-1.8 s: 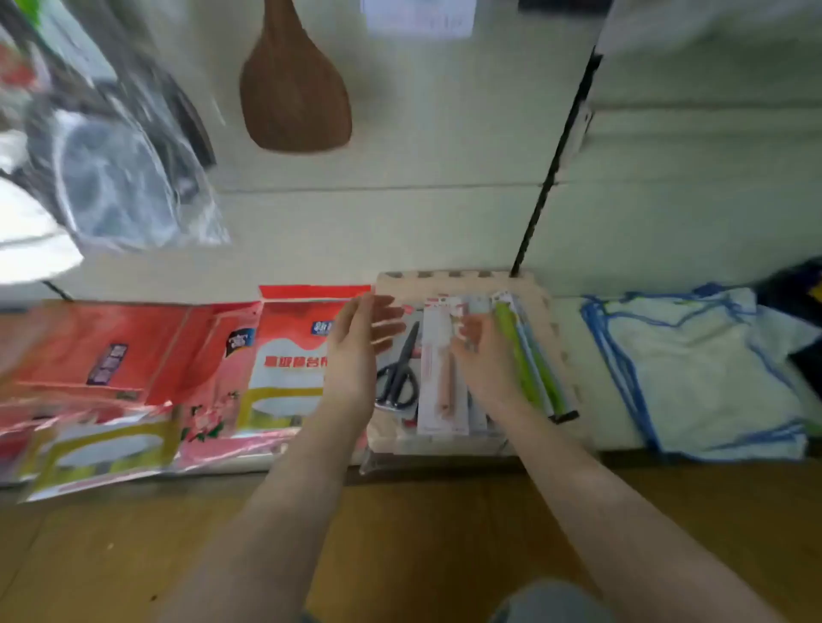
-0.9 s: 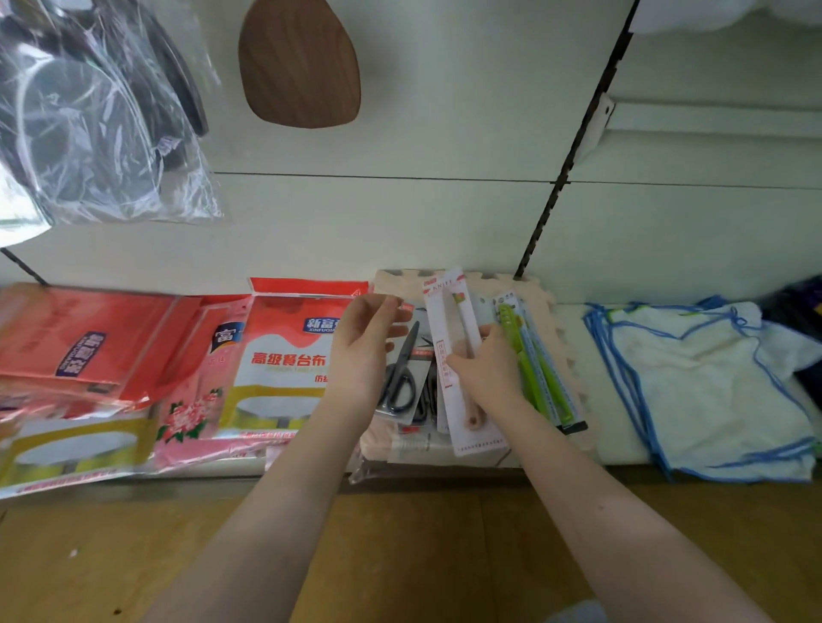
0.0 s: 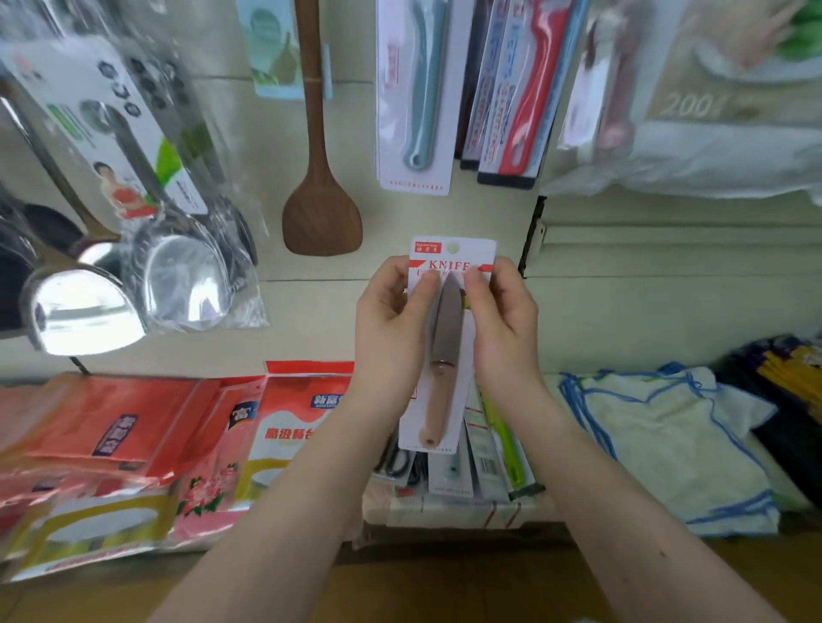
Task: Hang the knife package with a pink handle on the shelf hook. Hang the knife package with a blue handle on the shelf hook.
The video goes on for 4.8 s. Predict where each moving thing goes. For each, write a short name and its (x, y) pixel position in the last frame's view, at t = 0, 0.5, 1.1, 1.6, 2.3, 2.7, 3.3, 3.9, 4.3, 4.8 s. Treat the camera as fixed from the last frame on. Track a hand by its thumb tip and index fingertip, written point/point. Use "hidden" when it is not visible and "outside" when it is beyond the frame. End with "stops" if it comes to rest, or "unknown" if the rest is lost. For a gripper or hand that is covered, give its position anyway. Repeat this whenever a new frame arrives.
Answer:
pink-handled knife package: (444, 347) (432, 230) (456, 136) (448, 119) (425, 134) (429, 115) (424, 84) stops
blue-handled knife package: (451, 468) (451, 468) (451, 468) (451, 468) (451, 468) (451, 468) (451, 468) (451, 468) (451, 468) (436, 440)
left hand: (433, 271)/(446, 267) outside unknown
right hand: (466, 270)/(458, 278) (482, 7)/(458, 46) outside outside outside outside outside (441, 325)/(436, 293) (444, 393)/(441, 384) (445, 441)/(458, 427)

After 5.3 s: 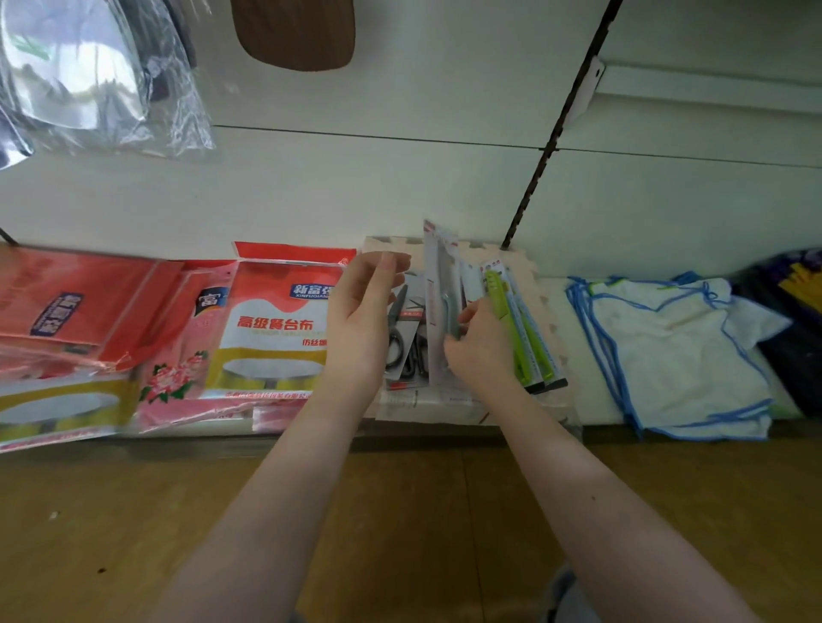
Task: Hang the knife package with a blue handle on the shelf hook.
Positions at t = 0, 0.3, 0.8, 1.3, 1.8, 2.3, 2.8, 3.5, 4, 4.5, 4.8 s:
blue-handled knife package: (443, 308) (434, 300) (418, 318) (442, 320) (447, 136) outside hidden hidden outside outside outside
left hand: (389, 255)/(410, 259) (424, 274)/(401, 253) (407, 275)/(405, 264) (432, 257)/(437, 263) outside unknown
right hand: (448, 335)/(459, 319) (433, 342)/(453, 333) (422, 326)/(446, 320) (472, 226)/(455, 244) outside unknown

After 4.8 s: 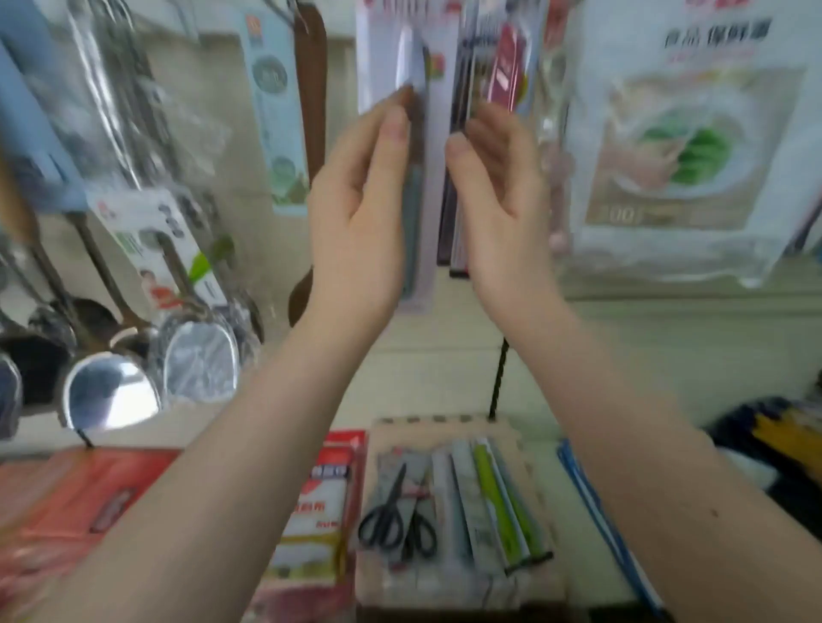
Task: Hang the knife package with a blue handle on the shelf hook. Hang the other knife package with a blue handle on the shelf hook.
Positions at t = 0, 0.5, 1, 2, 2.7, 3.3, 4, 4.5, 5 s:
second blue-handled knife package: (448, 507) (448, 507) (448, 507) (445, 497) (436, 500) (439, 463) (443, 440) (447, 423) (402, 256)
black scissors package: (388, 504) (388, 504) hidden hidden (345, 513) (335, 499) stops
left hand: (391, 126)/(419, 83) (380, 356)/(398, 331) (390, 452)/(404, 433) (391, 467)/(403, 450) (398, 468)/(410, 453) (419, 465)/(411, 446) (426, 437)/(434, 425) (434, 375)/(441, 376) (366, 160)/(387, 166)
right hand: (450, 139)/(473, 107) (454, 359)/(455, 338) (447, 460)/(446, 447) (450, 526)/(455, 517) (443, 509)/(454, 495) (442, 477)/(457, 452) (453, 404)/(473, 385) (454, 363)/(453, 359) (412, 171)/(410, 167)

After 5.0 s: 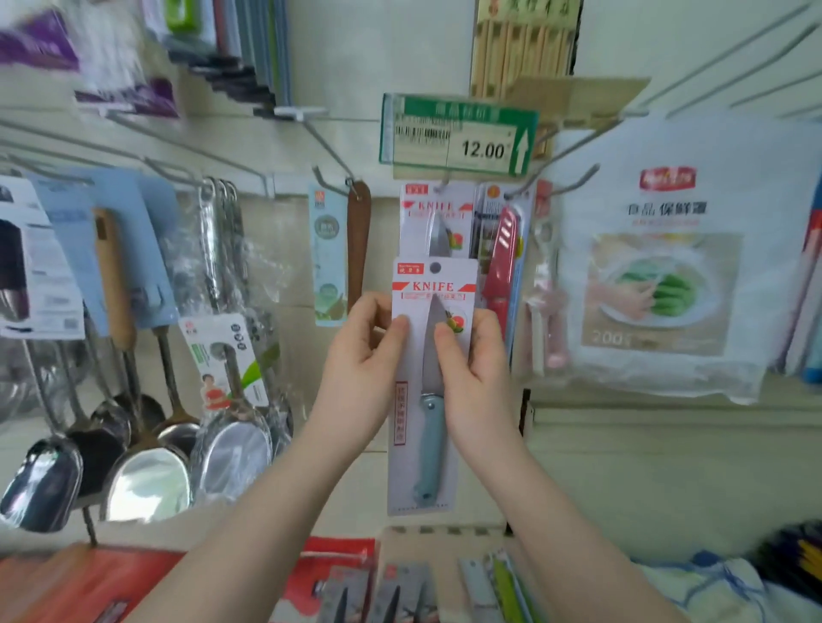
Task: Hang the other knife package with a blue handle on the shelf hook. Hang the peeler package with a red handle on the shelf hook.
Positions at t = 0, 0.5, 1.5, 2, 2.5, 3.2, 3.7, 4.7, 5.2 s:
second blue-handled knife package: (430, 388) (443, 339) (448, 340) (445, 330) (427, 300) (407, 300) stops
red-handled peeler knife package: (479, 591) (479, 591) (479, 591) (479, 591) (479, 591) (479, 591) (479, 591) (446, 620) outside
left hand: (404, 312)/(420, 320) (421, 171)/(431, 143) (438, 133)/(456, 126) (443, 175)/(457, 186) (428, 238)/(436, 251) (444, 433)/(451, 421) (433, 553)/(441, 542) (441, 573)/(443, 566) (444, 552)/(443, 547)
right hand: (437, 321)/(436, 321) (451, 239)/(449, 249) (461, 224)/(459, 236) (454, 231)/(447, 225) (450, 252)/(470, 239) (498, 449)/(504, 423) (491, 600)/(494, 588) (497, 621)/(490, 612) (491, 616)/(481, 618)

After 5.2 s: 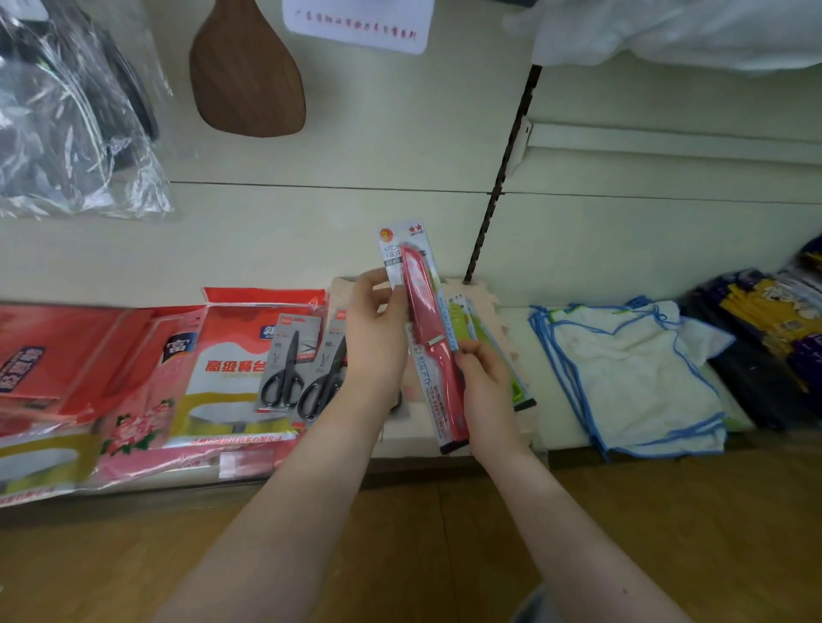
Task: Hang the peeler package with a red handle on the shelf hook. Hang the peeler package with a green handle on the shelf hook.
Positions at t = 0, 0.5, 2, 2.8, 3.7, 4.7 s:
red-handled peeler knife package: (429, 337) (564, 220) hidden outside outside outside
green-handled peeler knife package: (461, 324) (461, 324) (461, 324) (461, 324) (461, 324) (456, 351)
left hand: (404, 281)/(401, 277) (496, 179)/(512, 177) unknown
right hand: (455, 342)/(443, 344) (546, 127)/(530, 130) unknown

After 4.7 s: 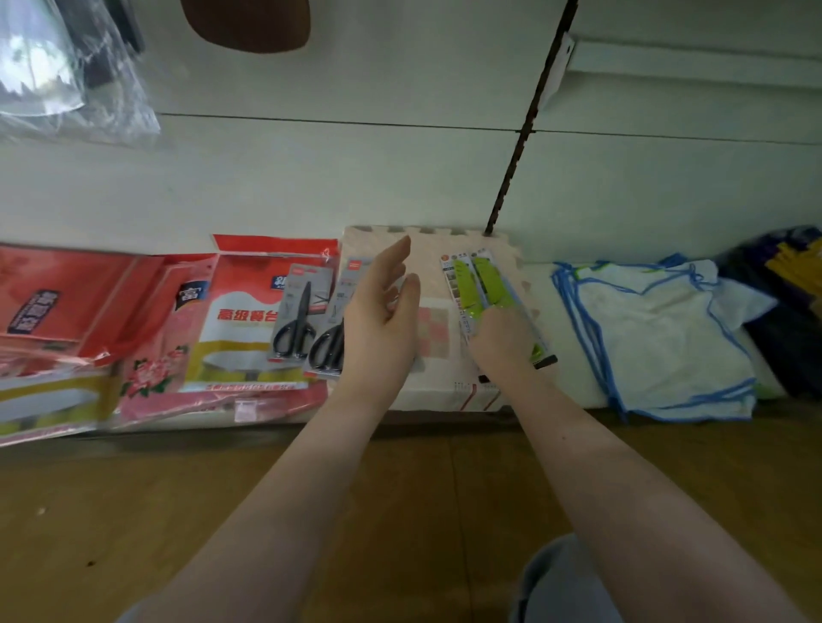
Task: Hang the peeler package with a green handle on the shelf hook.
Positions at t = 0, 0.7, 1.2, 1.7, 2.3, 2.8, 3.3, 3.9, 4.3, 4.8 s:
green-handled peeler knife package: (473, 306) (431, 300) (432, 296) (504, 236) hidden hidden hidden hidden hidden hidden
left hand: (411, 274)/(407, 235) (425, 292)/(408, 257) (433, 294)/(418, 261) (477, 209)/(482, 160) unknown
right hand: (477, 328)/(490, 324) (423, 341)/(449, 331) (435, 315)/(461, 321) (504, 130)/(510, 124) unknown

